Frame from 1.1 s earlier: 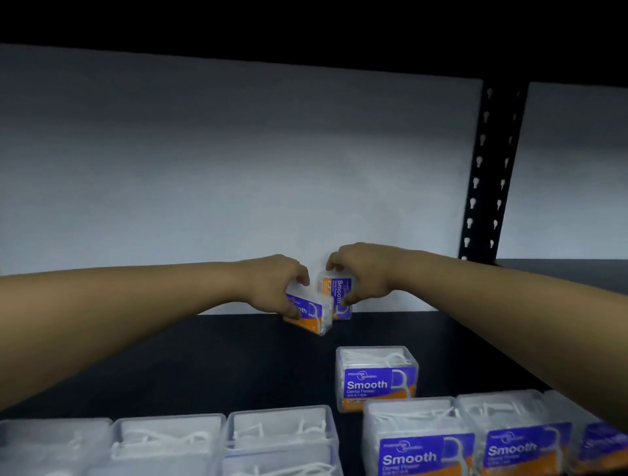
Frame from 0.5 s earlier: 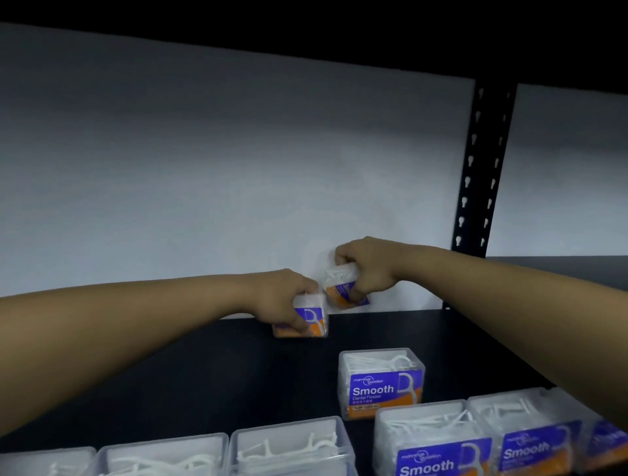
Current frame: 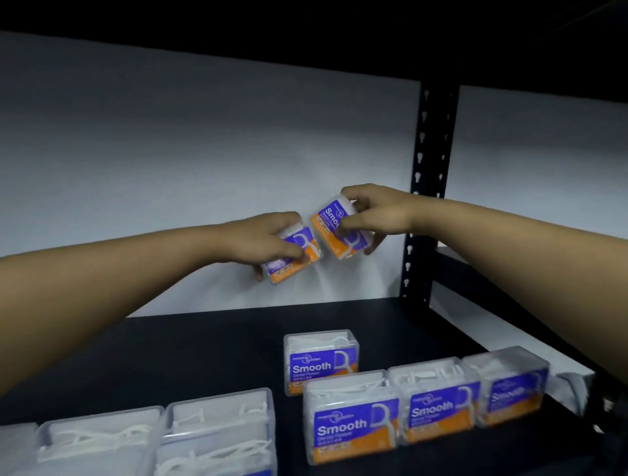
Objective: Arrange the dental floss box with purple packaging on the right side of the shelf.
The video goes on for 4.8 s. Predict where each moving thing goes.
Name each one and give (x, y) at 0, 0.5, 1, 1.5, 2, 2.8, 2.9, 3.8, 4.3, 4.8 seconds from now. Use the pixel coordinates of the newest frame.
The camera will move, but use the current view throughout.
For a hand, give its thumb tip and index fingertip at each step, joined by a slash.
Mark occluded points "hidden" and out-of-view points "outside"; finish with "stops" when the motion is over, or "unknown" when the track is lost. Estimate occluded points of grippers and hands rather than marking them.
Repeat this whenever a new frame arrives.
purple Smooth dental floss box: (292, 253) (362, 279) (392, 335) (386, 341) (399, 340) (421, 357) (427, 356) hidden hidden hidden
purple Smooth dental floss box: (341, 228) (419, 241) (456, 328) (455, 337) (463, 337) hidden hidden hidden hidden hidden
purple Smooth dental floss box: (321, 360) (321, 360) (321, 360) (322, 353) (341, 358) hidden hidden hidden hidden hidden
purple Smooth dental floss box: (351, 418) (351, 418) (351, 418) (351, 418) (351, 418) (363, 437) (372, 449) (330, 447) (340, 458) (340, 461)
purple Smooth dental floss box: (434, 400) (434, 400) (434, 400) (434, 400) (434, 400) (439, 406) (440, 407) (458, 438) (472, 446) (471, 446)
purple Smooth dental floss box: (508, 386) (508, 386) (508, 386) (508, 386) (508, 386) (508, 393) (507, 400) (524, 443) (533, 448) (532, 449)
left hand: (310, 258)/(305, 244) (384, 283)/(373, 273) (417, 347)/(405, 329) (337, 357)/(332, 336) (379, 344)/(370, 340) (430, 346)/(394, 356) (432, 349)/(394, 359) (439, 358)/(400, 375) (441, 361)/(413, 392) (442, 368)/(413, 391)
right hand: (338, 230)/(336, 221) (406, 248)/(400, 235) (463, 328)/(427, 315) (451, 343)/(423, 318) (411, 327)/(408, 325) (434, 341)/(423, 346) (437, 338)/(425, 351) (457, 354)/(455, 372) (460, 357)/(464, 381) (458, 357)/(453, 374)

